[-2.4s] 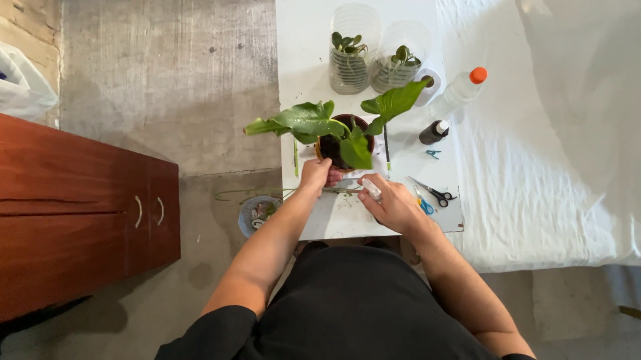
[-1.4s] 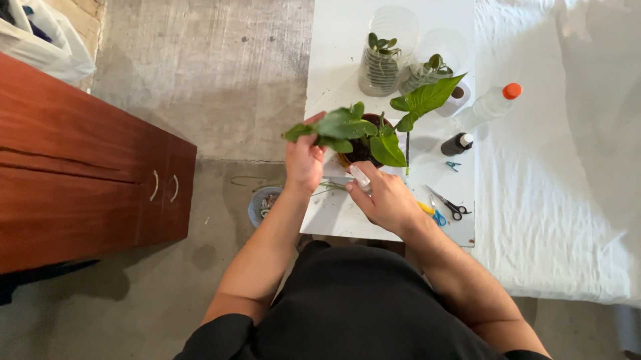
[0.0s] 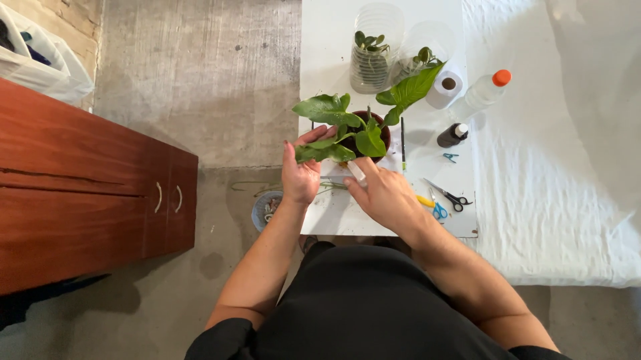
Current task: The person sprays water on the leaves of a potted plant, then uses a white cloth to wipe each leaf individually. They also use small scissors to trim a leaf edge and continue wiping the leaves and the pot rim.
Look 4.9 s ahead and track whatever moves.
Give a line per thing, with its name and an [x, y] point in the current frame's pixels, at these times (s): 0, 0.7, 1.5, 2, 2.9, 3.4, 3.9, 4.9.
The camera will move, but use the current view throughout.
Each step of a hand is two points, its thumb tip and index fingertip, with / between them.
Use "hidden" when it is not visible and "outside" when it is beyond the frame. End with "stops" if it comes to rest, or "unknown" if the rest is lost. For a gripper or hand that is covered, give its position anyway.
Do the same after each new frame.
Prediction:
small clear spray bottle with white nozzle: [358, 174] [325, 177] [353, 173] [361, 172] [364, 160] [367, 147] [358, 153] [403, 158]
left hand: [285, 141]/[324, 126] [279, 143]/[322, 132] [272, 138]/[317, 123] [271, 137]/[314, 122] [239, 139]/[280, 115] [259, 103]/[331, 79] [258, 106]/[329, 84] [347, 127]/[357, 133]
right hand: [347, 181]/[355, 171] [319, 192]/[327, 179] [341, 180]/[352, 172] [350, 177]/[361, 171] [349, 171]/[360, 159] [352, 149]/[363, 151] [345, 158]/[353, 154] [391, 162]/[399, 157]

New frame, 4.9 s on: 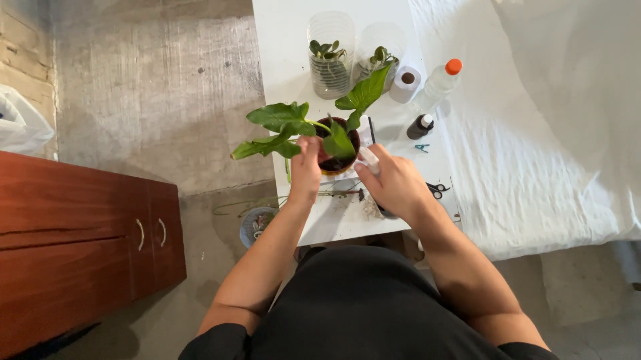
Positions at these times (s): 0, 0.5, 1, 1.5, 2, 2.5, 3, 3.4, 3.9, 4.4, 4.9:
small clear spray bottle with white nozzle: [370, 162] [359, 152] [360, 167] [355, 170] [345, 177] [348, 175] [354, 173] [351, 179] [400, 165] [395, 166] [394, 169]
left hand: [313, 140]/[324, 143] [329, 133]/[330, 106] [308, 159]/[315, 147] [324, 138]/[333, 124] [324, 132]/[335, 128] [319, 135]/[321, 135] [323, 135]/[336, 131] [324, 135]/[335, 133] [313, 153]/[316, 146] [323, 171]/[326, 167] [312, 186]/[312, 176]
right hand: [359, 168]/[367, 161] [351, 163]/[358, 154] [351, 172]/[357, 165] [344, 175]/[354, 168] [339, 182]/[348, 175] [339, 181]/[350, 175] [346, 177]/[355, 170] [343, 186]/[350, 175] [388, 168]/[394, 156] [389, 165]/[397, 152] [425, 205]/[428, 203]

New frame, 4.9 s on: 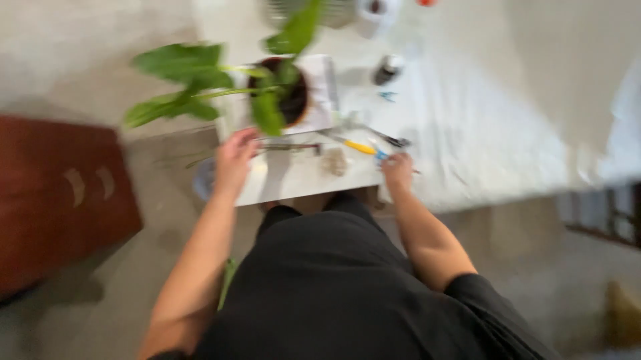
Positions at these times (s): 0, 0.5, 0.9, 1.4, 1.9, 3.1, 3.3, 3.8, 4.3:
small blue-handled scissors: [382, 155] [374, 160] [385, 159] [237, 189] [125, 220] [104, 215] [106, 208] [110, 200] [120, 193]
left hand: [253, 144]/[254, 132] [212, 126]/[207, 111] [179, 123]/[158, 88] [95, 136]/[142, 90] [85, 140]/[146, 102] [73, 142]/[161, 102] [77, 139]/[163, 102] [78, 139]/[168, 108] [78, 141]/[167, 112]
right hand: [385, 161]/[389, 159] [385, 163]/[388, 161] [394, 162]/[398, 161] [277, 169]/[278, 159] [197, 186]/[198, 173] [188, 180]/[194, 176] [183, 178]/[193, 175] stops

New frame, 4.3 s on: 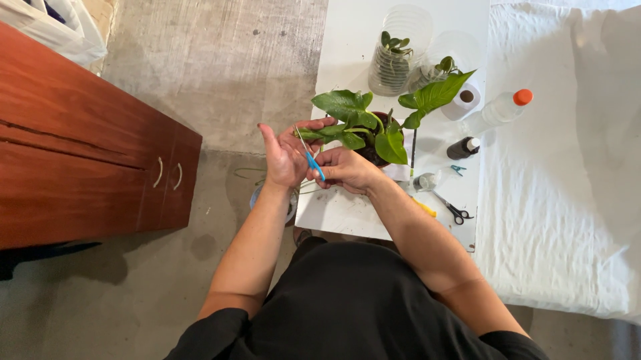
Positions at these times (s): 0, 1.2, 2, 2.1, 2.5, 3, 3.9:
small blue-handled scissors: [311, 160] [306, 161] [355, 194] [367, 197] [431, 203] [445, 220] [449, 223]
left hand: [257, 125]/[320, 122] [269, 119]/[308, 115] [291, 140]/[301, 158] [314, 158]/[317, 174] [365, 196]/[357, 198] [365, 194]/[355, 184] [362, 148]/[358, 135]
right hand: [310, 173]/[313, 174] [308, 174]/[313, 174] [354, 203]/[355, 191] [366, 207]/[368, 188] [425, 209]/[431, 196] [444, 230]/[449, 224] [417, 172]/[420, 164]

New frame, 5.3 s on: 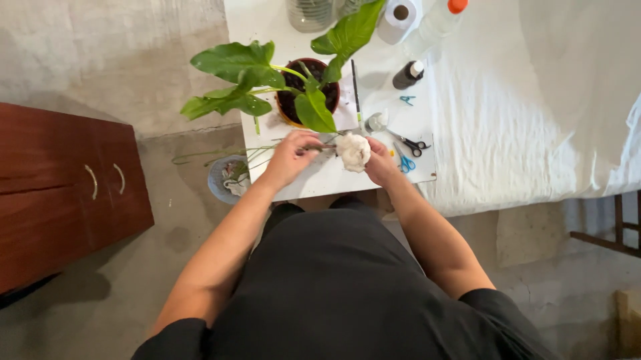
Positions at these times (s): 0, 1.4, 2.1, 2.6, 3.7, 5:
crumpled white cloth: [353, 152] [312, 133] [327, 73] [314, 113] [335, 102] [311, 149]
left hand: [317, 153]/[321, 143] [310, 142]/[304, 128] [277, 102]/[294, 91] [253, 100]/[310, 81] [246, 102]/[308, 85] [234, 100]/[311, 79]
right hand: [357, 150]/[356, 146] [313, 138]/[319, 115] [328, 102]/[323, 76] [326, 129]/[313, 106] [346, 118]/[337, 97] [322, 157]/[299, 144]

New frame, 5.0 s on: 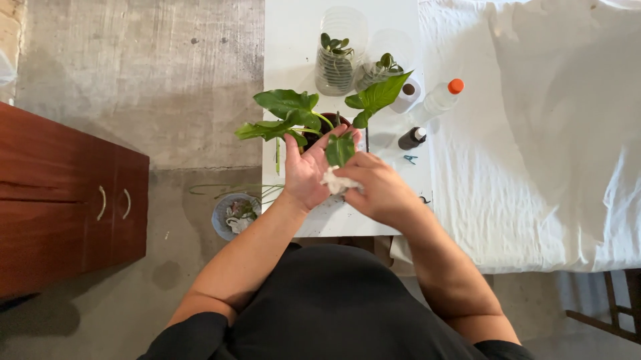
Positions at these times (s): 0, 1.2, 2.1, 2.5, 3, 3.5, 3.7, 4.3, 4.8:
crumpled white cloth: [340, 181] [348, 141] [340, 177] [343, 174] [360, 165] [333, 163] [327, 172] [349, 166] [319, 155]
left hand: [282, 133]/[346, 125] [285, 133]/[343, 119] [295, 142]/[295, 145] [304, 131]/[297, 131] [301, 156]/[289, 153] [307, 153]/[314, 152] [305, 160]/[313, 153] [307, 155]/[314, 149] [309, 161]/[311, 160]
right hand: [351, 186]/[331, 174] [353, 156]/[346, 134] [346, 179]/[346, 171] [349, 173]/[347, 162] [364, 168]/[363, 154] [343, 175]/[329, 160] [333, 179]/[320, 166] [359, 180]/[349, 159] [330, 170]/[315, 152]

